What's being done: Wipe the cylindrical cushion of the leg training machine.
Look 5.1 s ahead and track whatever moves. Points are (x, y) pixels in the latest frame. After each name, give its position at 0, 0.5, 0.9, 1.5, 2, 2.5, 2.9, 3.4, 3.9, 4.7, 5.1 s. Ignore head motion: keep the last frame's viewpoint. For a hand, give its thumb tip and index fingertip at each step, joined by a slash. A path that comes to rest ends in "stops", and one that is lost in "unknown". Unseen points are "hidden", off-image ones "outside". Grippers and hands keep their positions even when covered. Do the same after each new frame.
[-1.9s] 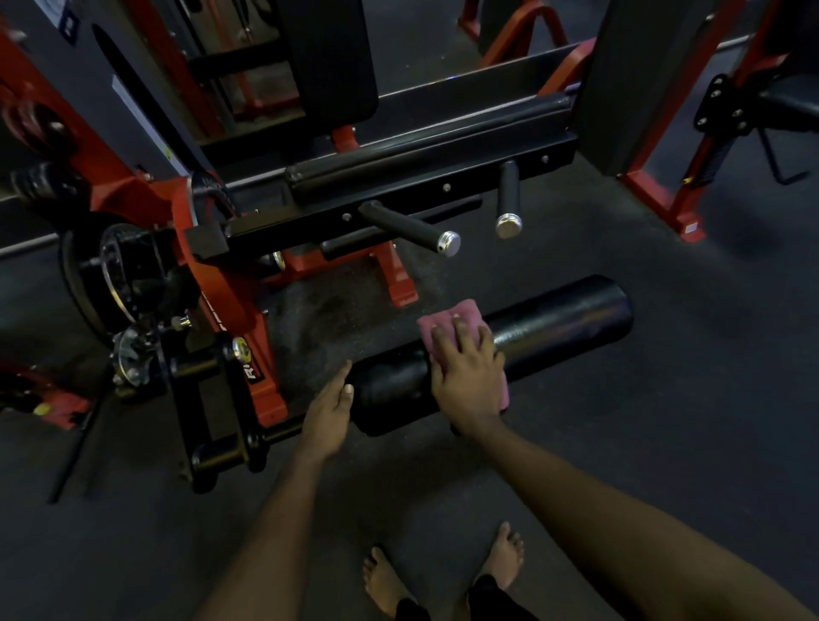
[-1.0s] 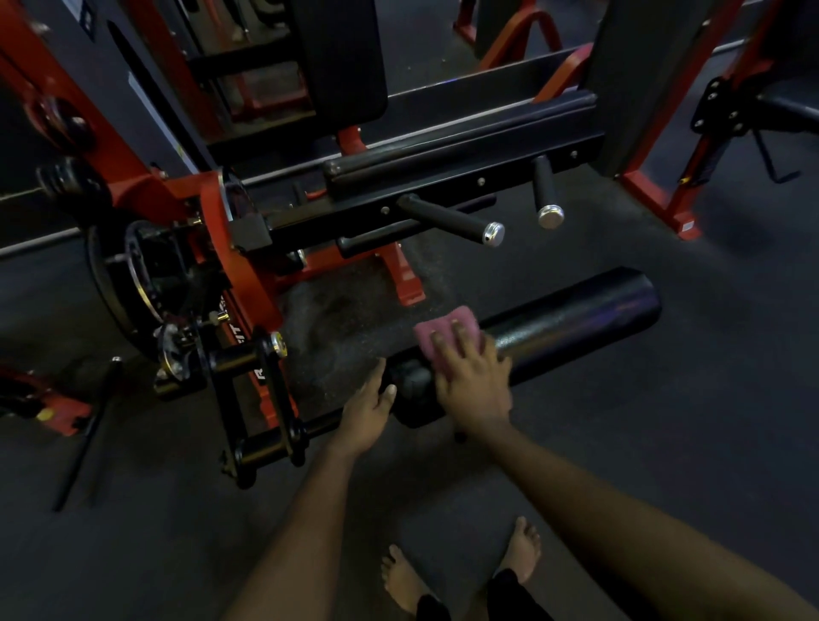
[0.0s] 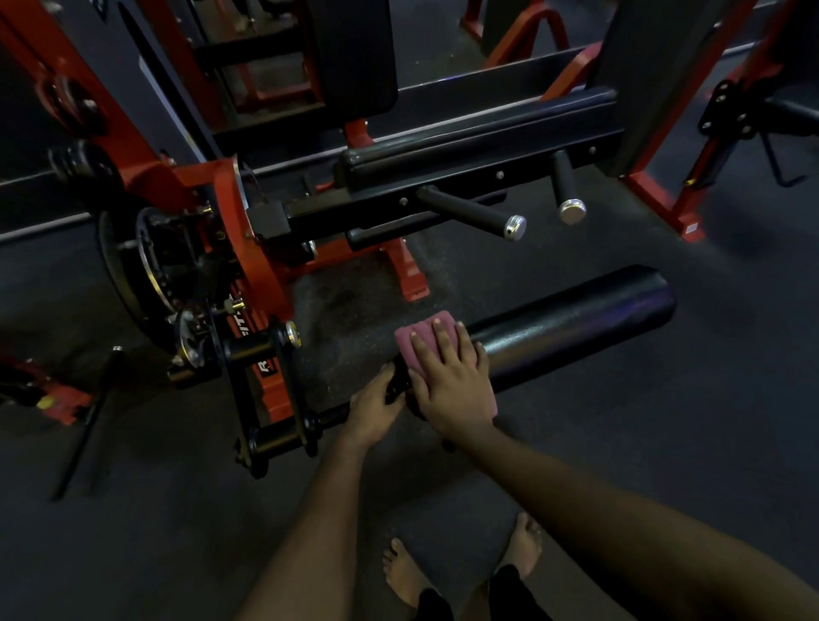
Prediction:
pink cleaning cloth: (439, 359) (444, 361) (448, 348) (447, 351) (447, 359) (446, 364) (453, 360) (486, 346) (483, 344) (517, 335) (503, 337)
left hand: (409, 392)/(404, 359) (414, 390)/(400, 355) (412, 393)/(397, 354) (414, 398)/(395, 352) (397, 367)/(393, 351) (471, 363)/(439, 337) (482, 350)/(451, 325) (510, 345)/(485, 313) (499, 339)/(479, 312) (540, 326)/(513, 304) (526, 321)/(500, 311)
right hand: (415, 372)/(419, 332) (422, 388)/(431, 343) (430, 366)/(434, 328) (421, 357)/(424, 327) (474, 326)/(467, 312) (528, 332)/(525, 312) (533, 349)/(532, 321) (539, 353)/(536, 322) (547, 353)/(542, 323) (589, 321)/(604, 298) (590, 322)/(604, 297)

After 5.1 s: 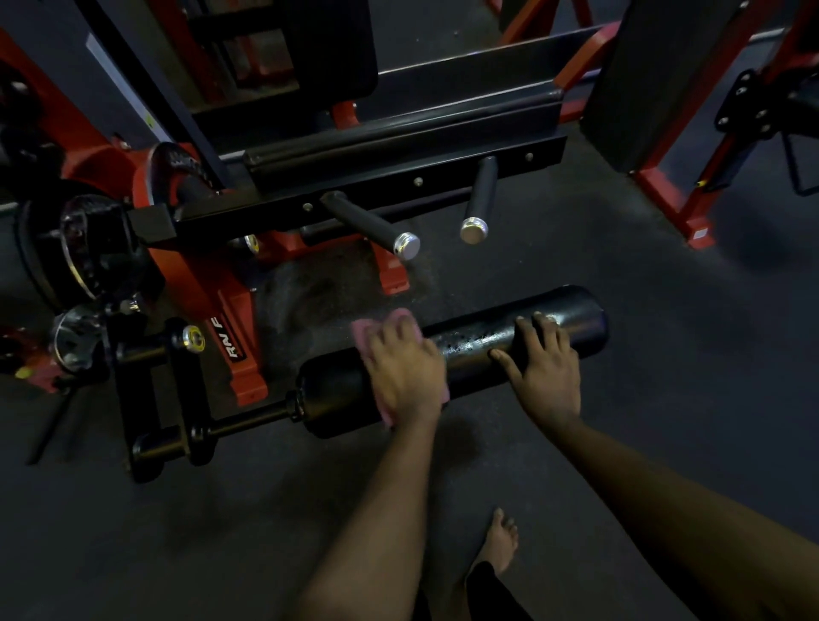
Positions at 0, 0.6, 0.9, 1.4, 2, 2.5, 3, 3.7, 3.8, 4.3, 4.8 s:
pink cleaning cloth: (397, 361) (421, 352) (448, 349) (486, 339) (504, 333) (463, 346) (580, 309) (551, 325) (550, 315) (582, 305) (556, 312)
left hand: (427, 344)/(405, 330) (347, 370)/(349, 351) (350, 375)/(351, 351) (352, 373)/(352, 351) (351, 371)/(354, 353) (351, 369)/(352, 347) (352, 371)/(352, 347) (370, 422)/(357, 381) (371, 418)/(358, 382) (347, 382)/(336, 367) (348, 383)/(337, 369)
right hand: (499, 349)/(523, 322) (396, 361)/(397, 325) (418, 352)/(421, 321) (457, 338)/(462, 311) (484, 343)/(477, 309) (429, 358)/(425, 324) (555, 313)/(548, 280) (519, 322)/(522, 294) (528, 320)/(526, 291) (554, 298)/(558, 280) (526, 300)/(538, 291)

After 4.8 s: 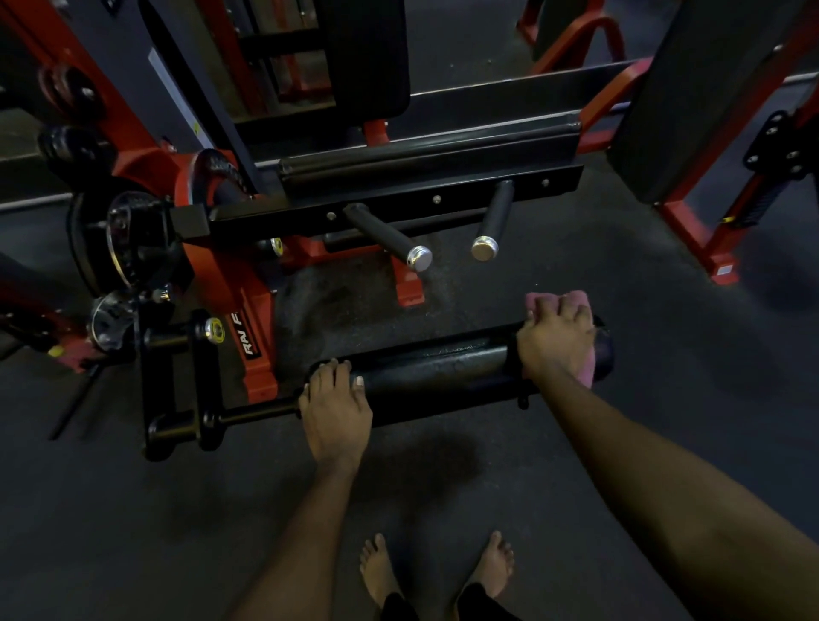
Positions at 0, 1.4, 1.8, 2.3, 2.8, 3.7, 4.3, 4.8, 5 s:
pink cleaning cloth: (562, 334) (498, 344) (491, 344) (467, 355) (466, 354) (338, 373) (327, 383) (321, 381) (330, 381)
left hand: (354, 385)/(345, 371) (339, 394)/(342, 363) (335, 399)/(341, 363) (329, 404)/(338, 365) (314, 393)/(324, 368) (358, 363)/(351, 351) (345, 386)/(340, 359) (338, 389)/(333, 359) (359, 379)/(348, 357)
right hand: (533, 320)/(546, 312) (478, 340)/(486, 320) (471, 340)/(478, 319) (436, 357)/(442, 329) (444, 355)/(446, 327) (482, 370)/(488, 346) (483, 368)/(489, 343) (484, 363)/(488, 342) (507, 370)/(503, 333)

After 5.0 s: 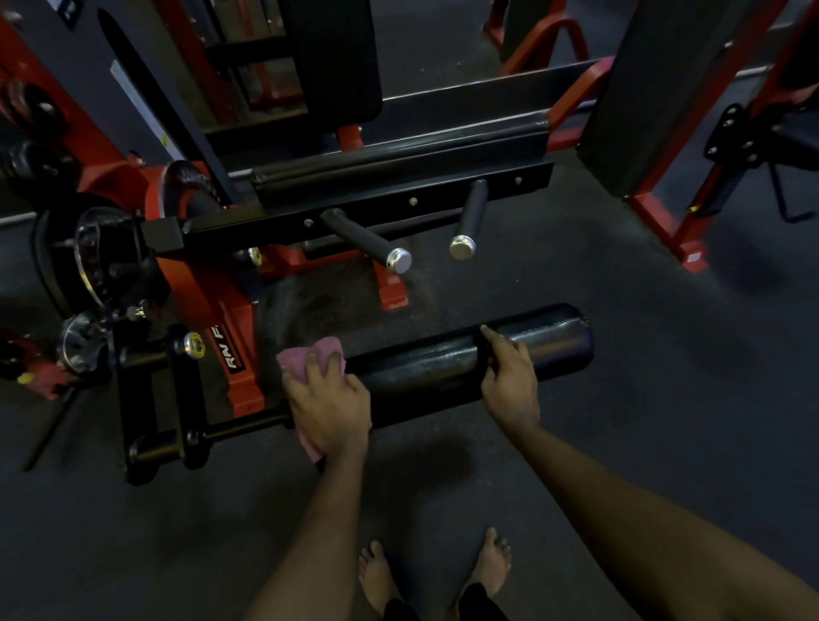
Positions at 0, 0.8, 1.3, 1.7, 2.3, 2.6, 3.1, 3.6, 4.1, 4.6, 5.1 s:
pink cleaning cloth: (317, 388) (322, 386) (382, 378) (330, 390) (393, 361) (351, 366) (336, 379) (397, 367) (397, 364) (406, 360) (416, 371)
left hand: (346, 384)/(334, 362) (342, 389)/(339, 365) (402, 374)/(403, 345) (357, 384)/(346, 355) (379, 350)/(364, 311) (315, 355)/(311, 324) (364, 377)/(342, 346) (424, 376)/(408, 345) (433, 363)/(413, 335) (435, 369)/(430, 331) (444, 399)/(448, 350)
right hand: (492, 365)/(486, 329) (519, 370)/(526, 342) (458, 375)/(457, 343) (462, 407)/(461, 371) (433, 344)/(427, 340) (351, 335)/(378, 312) (465, 369)/(473, 342) (483, 370)/(480, 342) (489, 366)/(483, 342) (497, 374)/(487, 343) (512, 383)/(495, 346)

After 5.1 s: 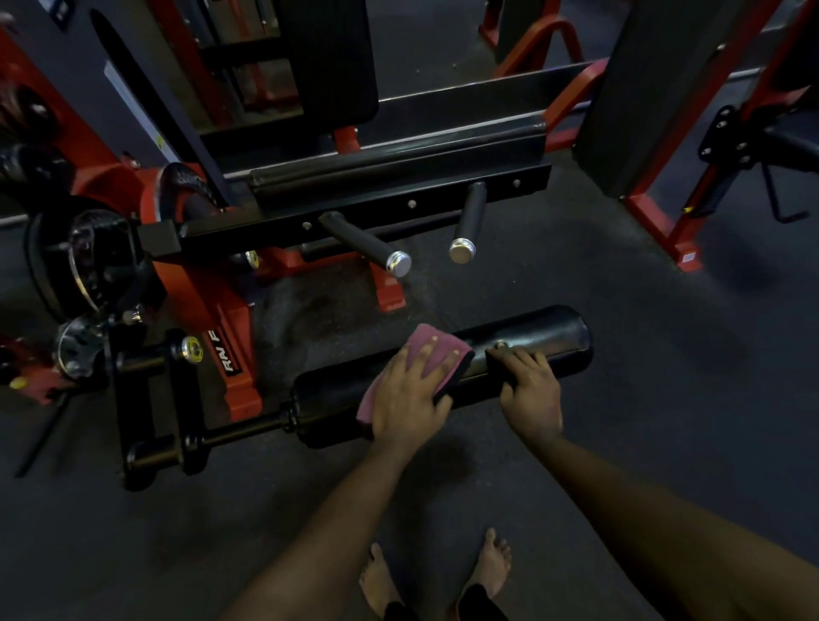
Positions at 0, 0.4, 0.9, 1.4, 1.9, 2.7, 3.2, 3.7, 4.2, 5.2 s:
pink cleaning cloth: (415, 375) (417, 378) (449, 359) (465, 355) (503, 351) (553, 319) (558, 323) (551, 323) (539, 326) (359, 375)
left hand: (444, 403)/(447, 354) (353, 364)/(353, 342) (329, 390)/(333, 366) (330, 390)/(333, 365) (330, 392)/(333, 367) (332, 396)/(332, 369) (342, 427)/(337, 390) (317, 393)/(306, 371) (318, 394)/(307, 372) (281, 371)/(296, 362)
right hand: (511, 386)/(494, 349) (465, 361)/(477, 346) (427, 366)/(434, 333) (443, 364)/(451, 331) (488, 361)/(493, 330) (540, 314)/(539, 297) (539, 325)/(547, 300) (533, 324)/(538, 302) (526, 329)/(529, 305) (335, 399)/(330, 358)

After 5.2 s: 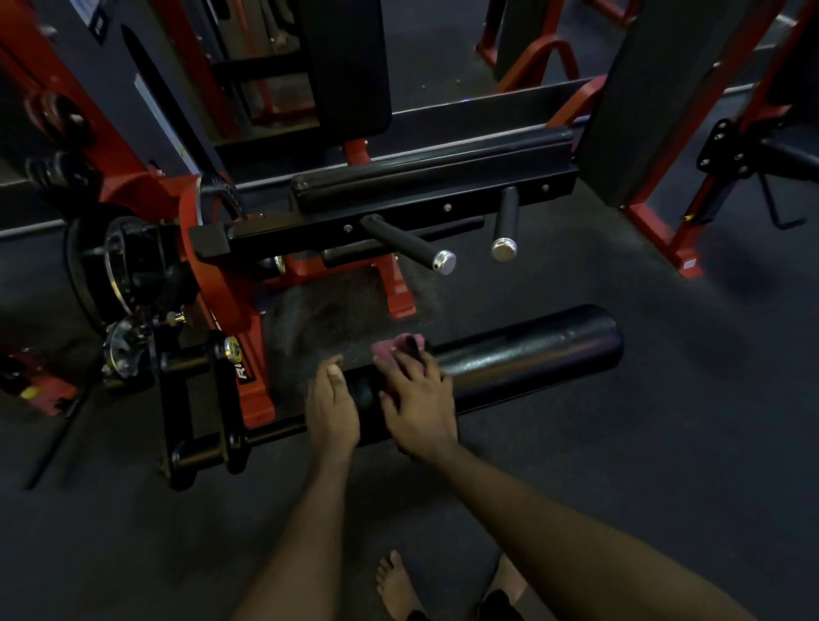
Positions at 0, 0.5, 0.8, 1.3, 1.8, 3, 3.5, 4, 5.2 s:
pink cleaning cloth: (404, 371) (396, 387) (363, 393) (355, 395) (409, 381) (455, 356) (516, 338) (555, 331) (594, 317)
left hand: (330, 367)/(341, 359) (425, 382)/(415, 348) (386, 377)/(371, 351) (390, 377)/(364, 350) (448, 372)/(430, 342) (373, 391)/(374, 371) (375, 388)/(375, 367) (374, 398)/(373, 369) (376, 410)/(375, 392)
right hand: (384, 394)/(377, 355) (500, 354)/(507, 334) (501, 356)/(508, 334) (514, 391)/(519, 358) (529, 358)/(536, 338) (418, 357)/(428, 328) (497, 346)/(503, 314) (540, 348)/(532, 313) (586, 311)/(585, 292)

